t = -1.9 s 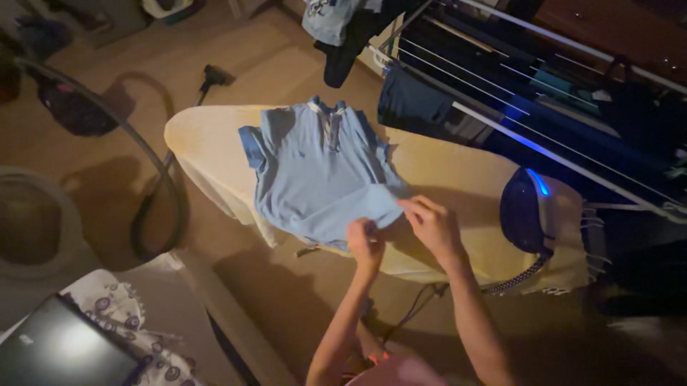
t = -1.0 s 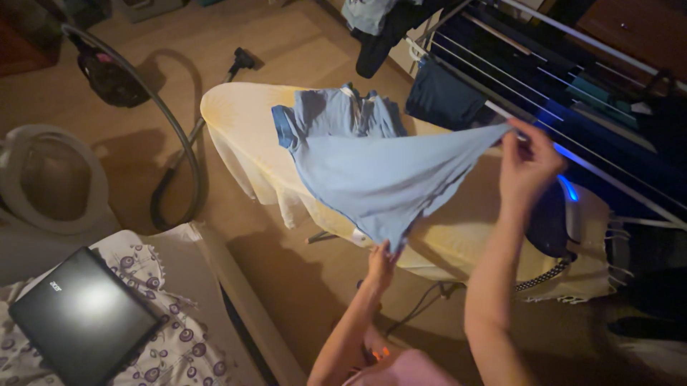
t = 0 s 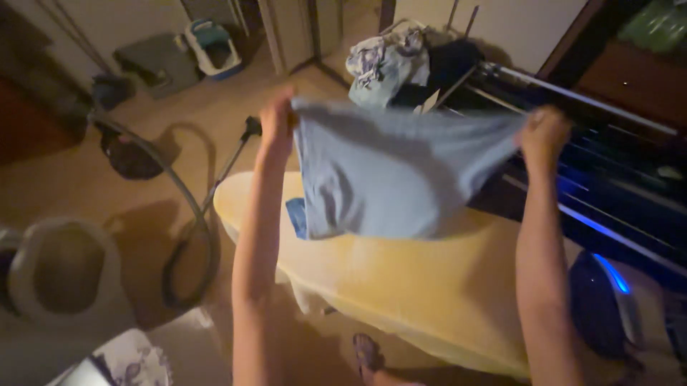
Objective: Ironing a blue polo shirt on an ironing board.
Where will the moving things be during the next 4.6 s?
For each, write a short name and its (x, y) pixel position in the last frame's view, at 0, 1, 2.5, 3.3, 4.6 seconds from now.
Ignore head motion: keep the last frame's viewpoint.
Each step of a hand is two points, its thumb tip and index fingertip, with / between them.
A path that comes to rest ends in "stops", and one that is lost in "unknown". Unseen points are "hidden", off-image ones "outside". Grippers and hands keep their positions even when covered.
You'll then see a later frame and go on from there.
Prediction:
light blue polo shirt: (386, 169) (403, 252) (404, 266) (411, 257) (383, 253)
left hand: (286, 91)/(285, 101) (309, 286)/(310, 273) (352, 185)/(345, 186) (316, 250)/(311, 253) (293, 274)/(291, 274)
right hand: (535, 115)/(534, 122) (521, 333)/(512, 328) (481, 227)/(489, 229) (505, 309)/(505, 313) (349, 167)/(349, 167)

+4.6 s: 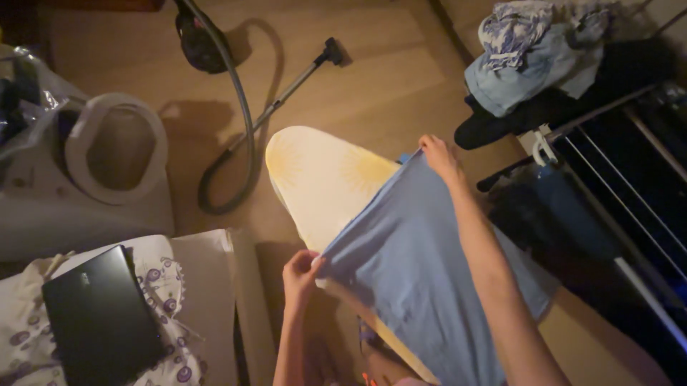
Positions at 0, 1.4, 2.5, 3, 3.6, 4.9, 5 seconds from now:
light blue polo shirt: (427, 268) (435, 287) (436, 344) (435, 344) (413, 330) (441, 335) (443, 341)
left hand: (321, 259)/(319, 258) (296, 266)/(302, 268) (296, 369)/(278, 369) (392, 381)/(379, 380) (350, 231)/(342, 230) (331, 333)/(326, 332) (326, 339)/(323, 334)
right hand: (419, 148)/(419, 147) outside outside outside (520, 276)/(526, 284) outside outside

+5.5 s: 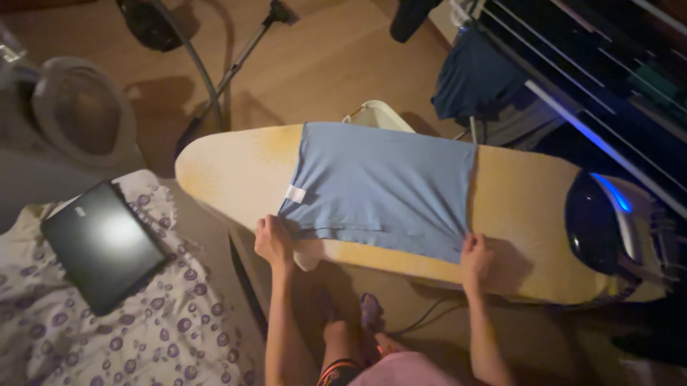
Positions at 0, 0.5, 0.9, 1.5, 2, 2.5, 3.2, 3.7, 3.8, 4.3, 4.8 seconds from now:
light blue polo shirt: (381, 190) (372, 188) (377, 184) (371, 180) (378, 171) (376, 176) (368, 183) (371, 183) (382, 184) (376, 186) (375, 184)
left hand: (275, 218)/(276, 223) (268, 182)/(259, 180) (304, 122)/(297, 126) (299, 114)/(296, 117) (316, 168)/(313, 142) (323, 212)/(322, 212) (474, 148)/(469, 149) (475, 180)/(472, 170) (441, 217)/(444, 203) (299, 246)/(301, 229) (254, 248)/(267, 229)
right hand: (469, 232)/(471, 236) (291, 227)/(290, 220) (270, 211)/(276, 213) (277, 229)/(275, 217) (275, 218)/(278, 213) (472, 233)/(475, 239) (466, 250)/(470, 252) (468, 249)/(476, 248) (473, 246)/(480, 245) (444, 264)/(439, 250) (471, 263)/(469, 256)

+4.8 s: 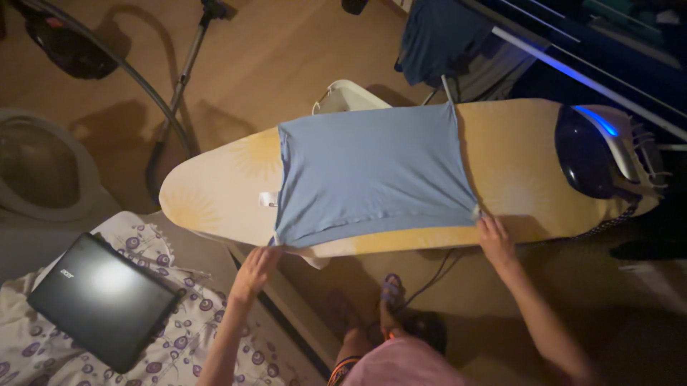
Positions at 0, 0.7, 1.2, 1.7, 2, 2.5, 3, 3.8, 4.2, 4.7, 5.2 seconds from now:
left hand: (269, 265)/(278, 244) (297, 244)/(303, 225) (282, 153)/(269, 155) (286, 120)/(282, 128) (278, 114)/(275, 118) (288, 184)/(285, 194) (295, 198)/(283, 206) (308, 187)/(305, 172) (338, 133)/(323, 117) (368, 173)/(352, 151) (470, 147)/(485, 145)
right hand: (482, 226)/(479, 220) (456, 207)/(459, 196) (457, 133)/(458, 132) (456, 93)/(458, 102) (465, 97)/(465, 102) (460, 158)/(465, 165) (468, 176)/(474, 186) (455, 170)/(460, 150) (389, 127)/(400, 109) (453, 171)/(472, 151) (495, 195)/(500, 194)

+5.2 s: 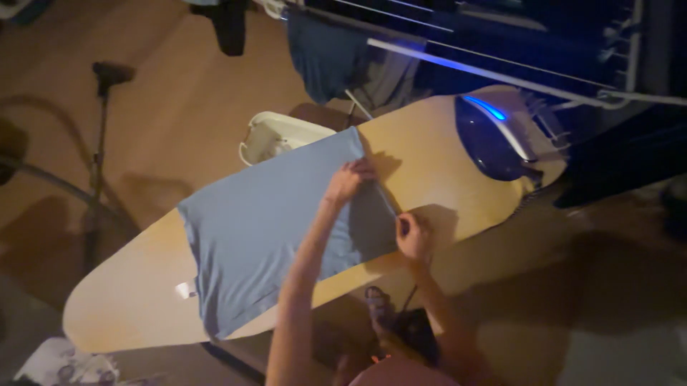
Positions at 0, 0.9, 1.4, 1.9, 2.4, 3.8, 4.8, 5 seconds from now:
light blue polo shirt: (284, 231) (274, 224) stops
steam iron with blue light: (494, 137) (494, 137) (494, 137) (494, 137) (494, 137) (494, 137) (348, 179) (347, 192)
left hand: (361, 178)/(374, 171) (392, 217)/(393, 212) (393, 219)/(394, 213) (393, 219)/(395, 214) (356, 185)/(360, 178) (396, 222)/(371, 189) (410, 249)/(405, 228) (412, 265)/(409, 243)
right hand: (398, 218)/(402, 216) (400, 240)/(404, 238) (393, 242)/(396, 242) (376, 238)/(379, 228) (357, 229)/(367, 209) (421, 215)/(432, 189) (335, 173)/(350, 164) (335, 185)/(353, 180)

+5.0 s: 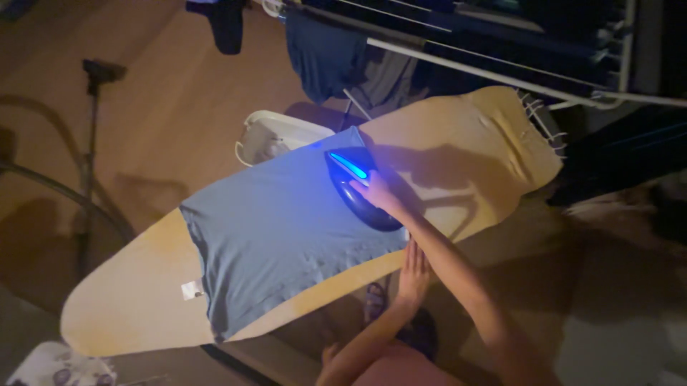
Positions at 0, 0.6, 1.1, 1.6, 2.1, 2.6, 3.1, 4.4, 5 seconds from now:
steam iron with blue light: (365, 190) (384, 193) (377, 174) (371, 168) (383, 205) (389, 222) (405, 174) (345, 196) (349, 231)
left hand: (427, 264)/(425, 242) (360, 279)/(357, 255) (359, 280)/(354, 254) (358, 279)/(356, 257) (364, 277)/(358, 255) (359, 273)/(350, 246) (364, 272)/(352, 246) (325, 286)/(316, 270) (203, 318)/(195, 327)
right hand: (351, 182)/(369, 177) (374, 181)/(388, 190) (366, 163)/(382, 177) (361, 153)/(375, 146) (373, 196)/(387, 206) (378, 213)/(392, 220) (395, 162)/(408, 165) (334, 199)/(345, 186) (341, 246)/(346, 226)

